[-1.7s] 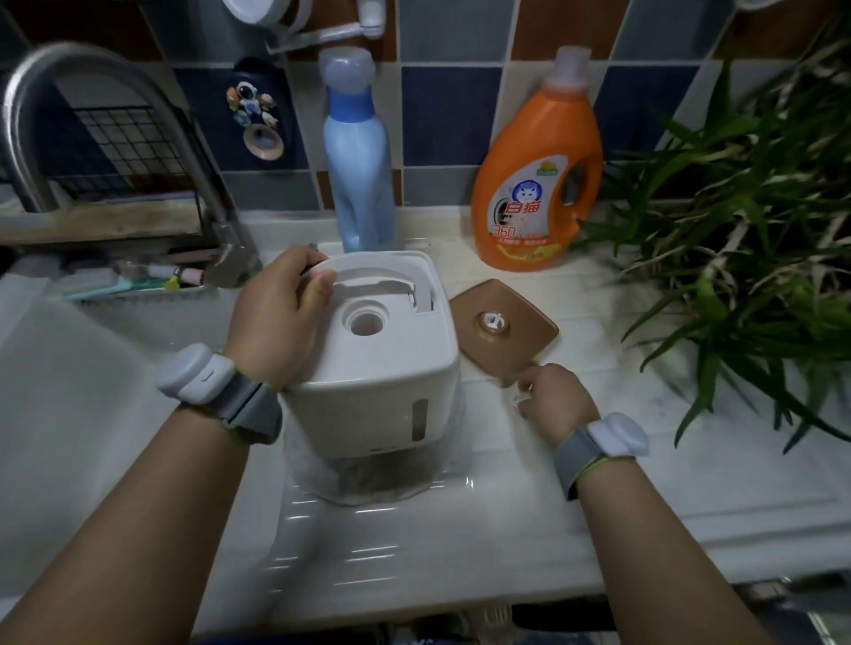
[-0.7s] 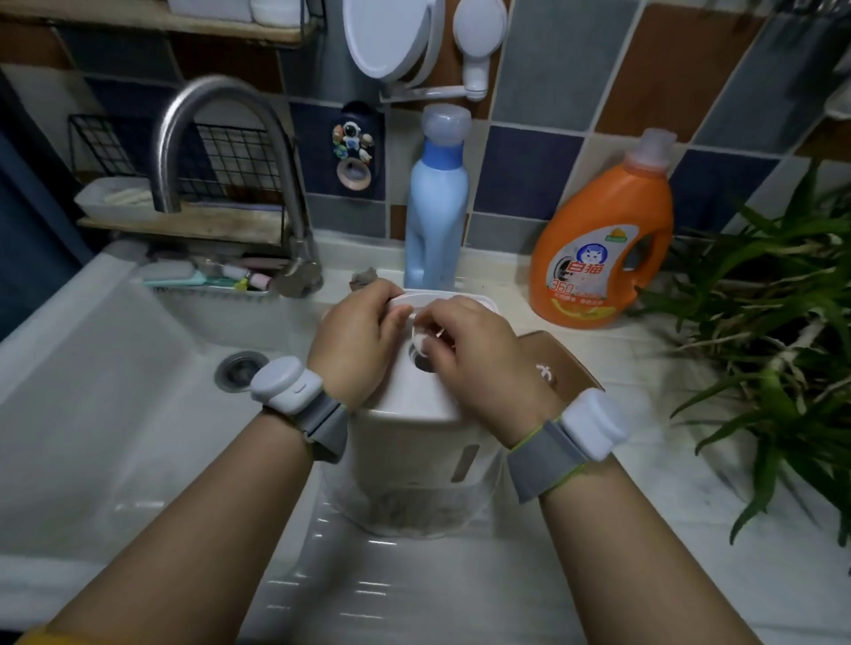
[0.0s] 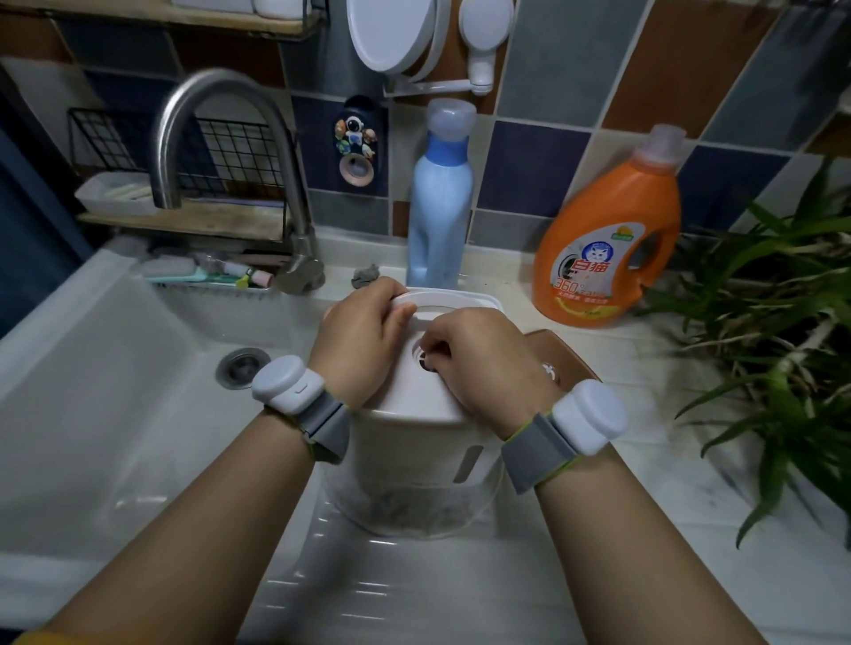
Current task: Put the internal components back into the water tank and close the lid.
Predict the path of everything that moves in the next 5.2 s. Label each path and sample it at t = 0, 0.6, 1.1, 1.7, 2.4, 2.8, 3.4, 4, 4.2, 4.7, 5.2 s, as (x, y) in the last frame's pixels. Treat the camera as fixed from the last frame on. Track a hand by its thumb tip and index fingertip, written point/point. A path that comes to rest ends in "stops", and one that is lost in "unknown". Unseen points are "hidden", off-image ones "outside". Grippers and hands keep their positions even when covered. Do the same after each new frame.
white humidifier water tank: (419, 399) (425, 381) (435, 389) (435, 386) (433, 389) (431, 403) (433, 398) (381, 329) (354, 303) (262, 361) outside
small round white plastic insert: (422, 355) (437, 358) (437, 358) (437, 358) (437, 358) (437, 358) (437, 358) (365, 276) (328, 258) (204, 337) outside
rose-gold cover panel with white nozzle: (556, 368) (556, 368) (553, 370) (562, 364) (590, 291) (609, 265) (567, 218) (482, 48) (485, 89) (534, 304) (315, 507)
left hand: (411, 299)/(406, 304) (402, 292)/(399, 297) (413, 300)/(408, 304) (411, 299)/(406, 301) (408, 298)/(407, 304) (412, 308)/(409, 310) (463, 324)/(438, 328) (392, 238)/(369, 259) (352, 211)/(326, 233) (157, 266)/(155, 300) outside
right hand: (427, 345)/(415, 341) (539, 333)/(543, 331) (527, 378)/(540, 352) (514, 402)/(524, 370) (549, 332)/(572, 292) (589, 277)/(588, 248) (599, 256)/(575, 231) (593, 190)/(590, 156) (588, 179)/(576, 150) (524, 266)/(501, 258) (351, 409)/(332, 399)

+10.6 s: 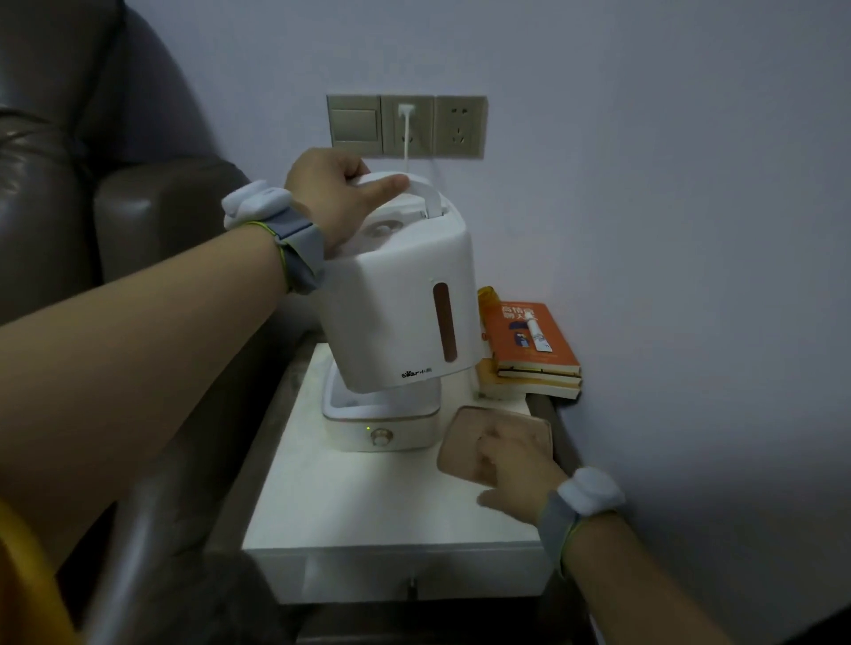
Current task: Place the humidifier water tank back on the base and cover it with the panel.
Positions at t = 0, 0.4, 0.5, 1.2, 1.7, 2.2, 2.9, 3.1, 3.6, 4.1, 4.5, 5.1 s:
white humidifier water tank: (396, 290) (407, 303) (401, 306) (390, 305) (390, 287) (382, 307) (380, 327) (380, 329) (385, 331) (384, 339) stops
small round white plastic insert: (386, 229) (399, 240) (393, 243) (388, 246) (383, 226) (377, 250) (379, 275) (379, 278) (383, 283) (382, 294) stops
left hand: (408, 174)/(381, 194) (422, 184)/(395, 205) (416, 191)/(388, 211) (373, 219)/(361, 209) (348, 213)/(355, 224) (350, 237)/(349, 240) (348, 261)/(348, 265) (349, 263)/(350, 269) (352, 265)/(351, 269) (349, 279)/(346, 283) stops
right hand: (481, 485)/(479, 453) (487, 273)/(460, 304) (475, 250)/(450, 288) (412, 224)/(423, 219) (418, 207)/(424, 206) (420, 226)/(419, 225) (423, 256)/(417, 259) (426, 258)/(419, 261) (430, 264)/(424, 267) (428, 277)/(424, 278) (429, 276)/(424, 277) (424, 283)/(420, 278)

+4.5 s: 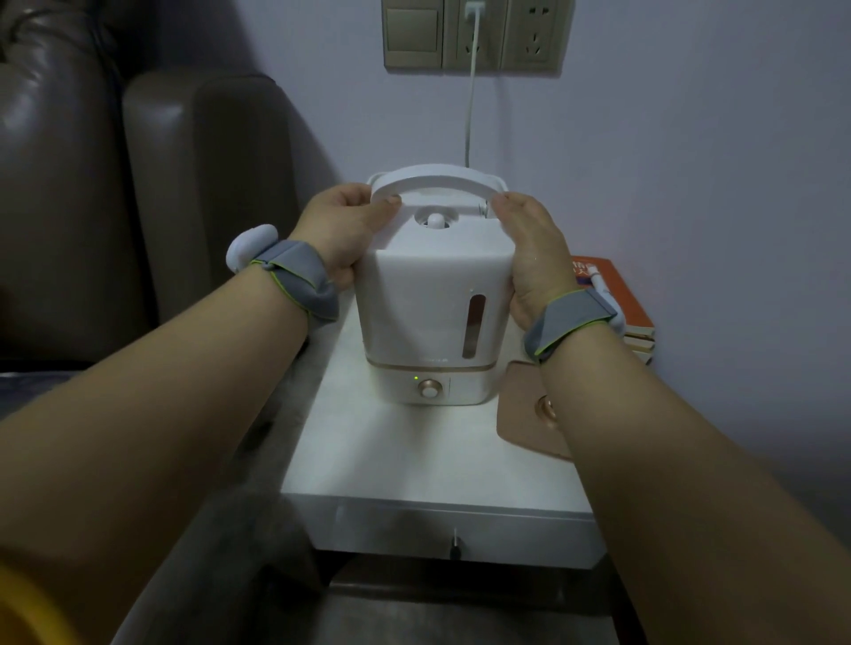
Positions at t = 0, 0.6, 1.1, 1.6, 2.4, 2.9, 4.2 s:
left hand: (398, 200)/(396, 204) (395, 203)/(393, 210) (399, 201)/(398, 205) (397, 200)/(397, 204) (400, 204)/(396, 210) (397, 203)/(397, 212) (401, 209)/(398, 222)
right hand: (495, 199)/(488, 202) (487, 210)/(482, 204) (492, 229)/(487, 205) (490, 227)/(483, 204) (488, 231)/(483, 208) (487, 232)/(483, 206) (480, 231)/(474, 206)

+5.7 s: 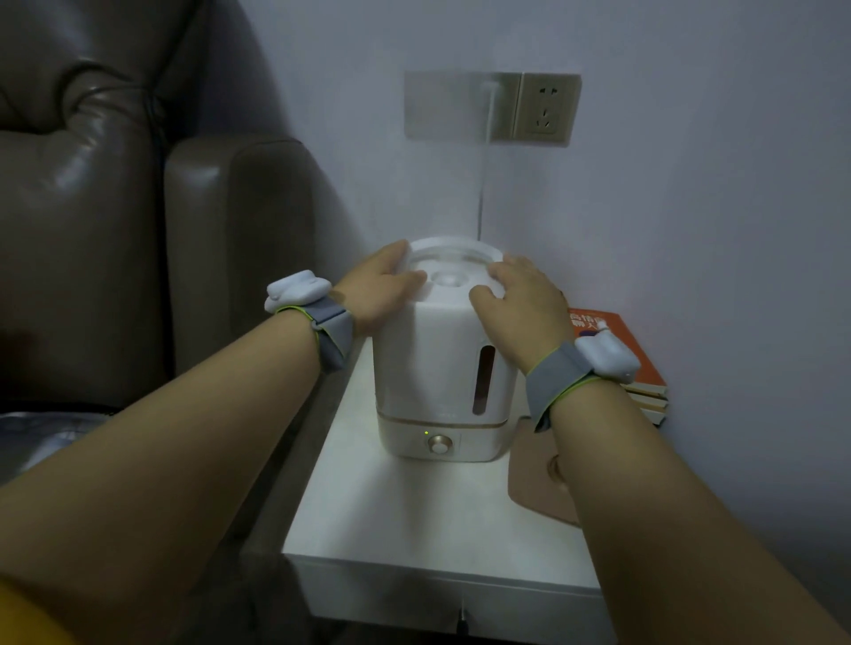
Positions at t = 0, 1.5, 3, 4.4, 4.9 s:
rose-gold cover panel with white nozzle: (543, 472) (577, 488) (798, 431) (468, 257) (463, 266)
left hand: (428, 273)/(408, 244) (495, 514)/(509, 504) (647, 396)/(607, 357) (427, 276)/(385, 258) (423, 282)/(388, 250)
right hand: (484, 286)/(486, 278) (512, 507)/(549, 469) (829, 356)/(694, 336) (480, 286)/(506, 258) (472, 283)/(487, 279)

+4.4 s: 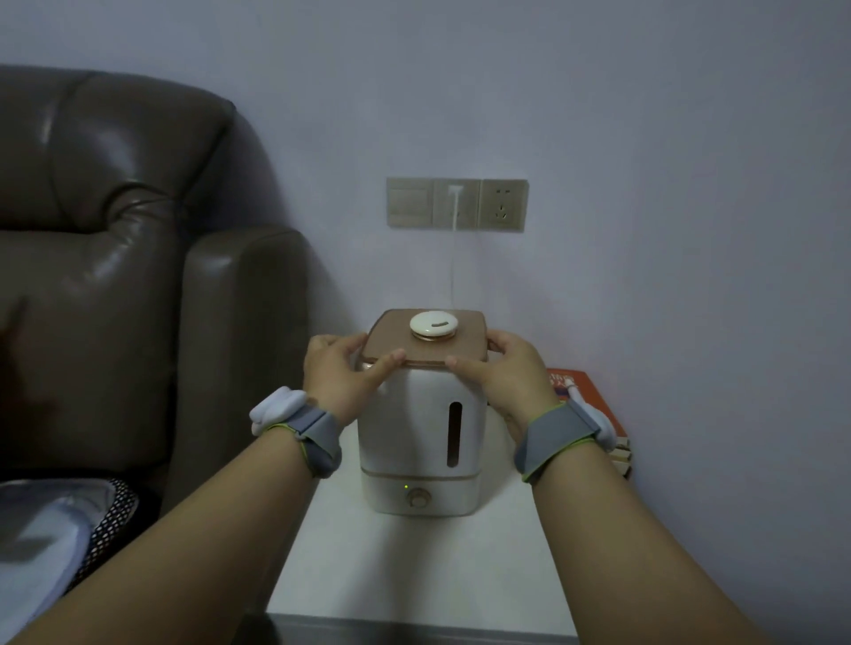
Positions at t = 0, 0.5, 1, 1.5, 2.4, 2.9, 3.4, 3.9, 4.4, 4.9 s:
left hand: (402, 349)/(369, 334) (399, 355)/(371, 328) (409, 359)/(377, 339) (408, 365)/(378, 346) (405, 361)/(384, 339) (403, 373)/(387, 357) (397, 378)/(390, 364) (391, 357)/(374, 323) (407, 363)/(389, 340) (419, 372)/(420, 339)
right hand: (444, 357)/(466, 334) (437, 355)/(452, 350) (453, 352)/(455, 343) (466, 355)/(470, 345) (427, 368)/(459, 341) (442, 370)/(461, 348) (460, 370)/(461, 362) (428, 372)/(456, 355) (467, 362)/(472, 342) (438, 371)/(463, 354)

